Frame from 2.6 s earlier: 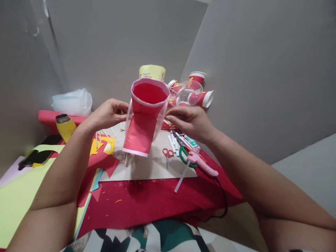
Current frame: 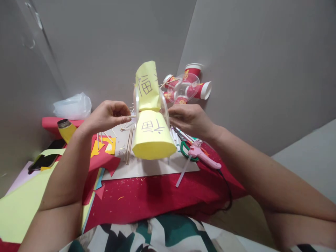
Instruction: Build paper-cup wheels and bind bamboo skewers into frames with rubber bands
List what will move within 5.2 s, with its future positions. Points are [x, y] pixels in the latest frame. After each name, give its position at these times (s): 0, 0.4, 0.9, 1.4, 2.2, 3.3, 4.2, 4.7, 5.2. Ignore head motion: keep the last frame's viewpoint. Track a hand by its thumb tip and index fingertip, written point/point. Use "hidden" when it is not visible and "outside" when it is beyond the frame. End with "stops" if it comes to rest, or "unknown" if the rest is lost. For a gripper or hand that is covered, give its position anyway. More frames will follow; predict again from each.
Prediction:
red and yellow paper-cup wheel on a skewer axle: [151, 114] [145, 109] [150, 108] [150, 109] [135, 109] [147, 96] [117, 103] [111, 108] [108, 108]
right hand: [164, 119]/[163, 121] [163, 116]/[162, 115] [162, 115]/[160, 115] [161, 109]/[164, 118] [151, 110]/[156, 118] [152, 98]/[160, 111] [120, 106]/[124, 111] [118, 113]/[118, 116] [116, 114]/[116, 118]

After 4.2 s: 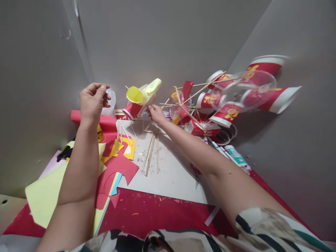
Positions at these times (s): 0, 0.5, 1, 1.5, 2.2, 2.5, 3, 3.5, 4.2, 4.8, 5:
red and yellow paper-cup wheel on a skewer axle: [142, 100] [134, 104] [132, 104] [135, 99] [135, 99] [134, 99] [133, 98] [134, 96] [136, 93] [135, 89] [132, 91]
left hand: [109, 83]/[108, 89] [121, 86]/[120, 92] [122, 88]/[120, 93] [132, 97]/[131, 84] [127, 110]/[138, 89] [126, 113]/[136, 95] [130, 108]/[128, 87] [127, 98]/[124, 84] [115, 91]/[106, 90] [108, 95]/[105, 102] [115, 100]/[113, 103]
right hand: [146, 104]/[148, 111] [141, 111]/[141, 115] [139, 112]/[139, 116] [140, 108]/[140, 112] stops

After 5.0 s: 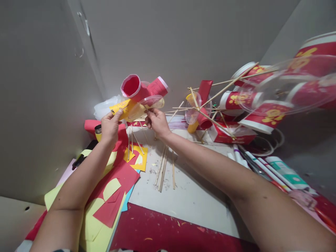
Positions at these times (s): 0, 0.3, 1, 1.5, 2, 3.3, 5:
red and yellow paper-cup wheel on a skewer axle: [141, 98] [143, 102] [140, 101] [144, 99] [146, 99] [150, 105] hidden
left hand: [124, 109]/[122, 112] [128, 112]/[125, 115] [126, 110]/[124, 111] [116, 105]/[116, 111] [130, 110]/[129, 114] [125, 114]/[124, 112] [109, 110]/[109, 103]
right hand: [147, 112]/[146, 113] [148, 114]/[148, 116] [146, 113]/[146, 116] [148, 108]/[151, 112] [148, 113]/[150, 118] [145, 115]/[154, 125] unknown

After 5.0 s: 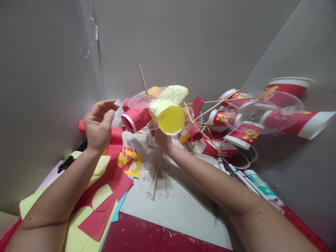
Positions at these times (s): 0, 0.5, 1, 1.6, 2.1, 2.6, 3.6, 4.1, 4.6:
pink hot glue gun: [276, 206] [276, 206] [276, 206] [276, 206] [276, 206] [280, 214] [287, 226] [276, 215] [288, 233]
left hand: [113, 111]/[115, 104] [114, 111]/[116, 102] [118, 111]/[117, 103] [117, 112]/[117, 106] [121, 116]/[121, 110] [128, 120]/[130, 114] [157, 168]/[148, 166] [153, 166]/[148, 167] [153, 166]/[149, 167]

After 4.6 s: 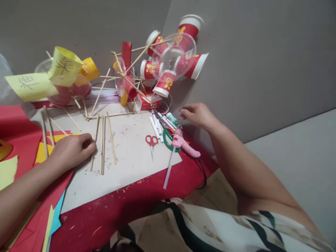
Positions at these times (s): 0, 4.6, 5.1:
left hand: [94, 145]/[90, 148] [94, 144]/[93, 149] [101, 121]/[104, 122]

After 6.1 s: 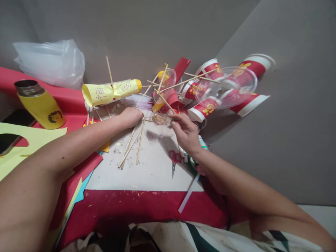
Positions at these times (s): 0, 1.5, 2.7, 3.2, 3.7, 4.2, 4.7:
clear bag of rubber bands: [160, 121] [142, 152] [142, 152] [141, 153] [139, 149] [141, 136] [136, 133]
bunch of loose bamboo skewers: [130, 146] [112, 154] [116, 154] [110, 158] [111, 165] stops
single bamboo skewer: [140, 141] hidden hidden [119, 158] [125, 158] stops
left hand: [137, 118]/[139, 120] [124, 140]/[123, 133] [123, 137]/[124, 129] [122, 134]/[120, 133] [124, 136]/[125, 127] [135, 126]/[127, 117] [140, 136]/[139, 131]
right hand: [171, 123]/[166, 118] [194, 184]/[187, 179] [201, 181]/[193, 169] [148, 152]/[143, 151] [147, 153]/[143, 146] [152, 136]/[149, 131] [153, 132]/[155, 121]

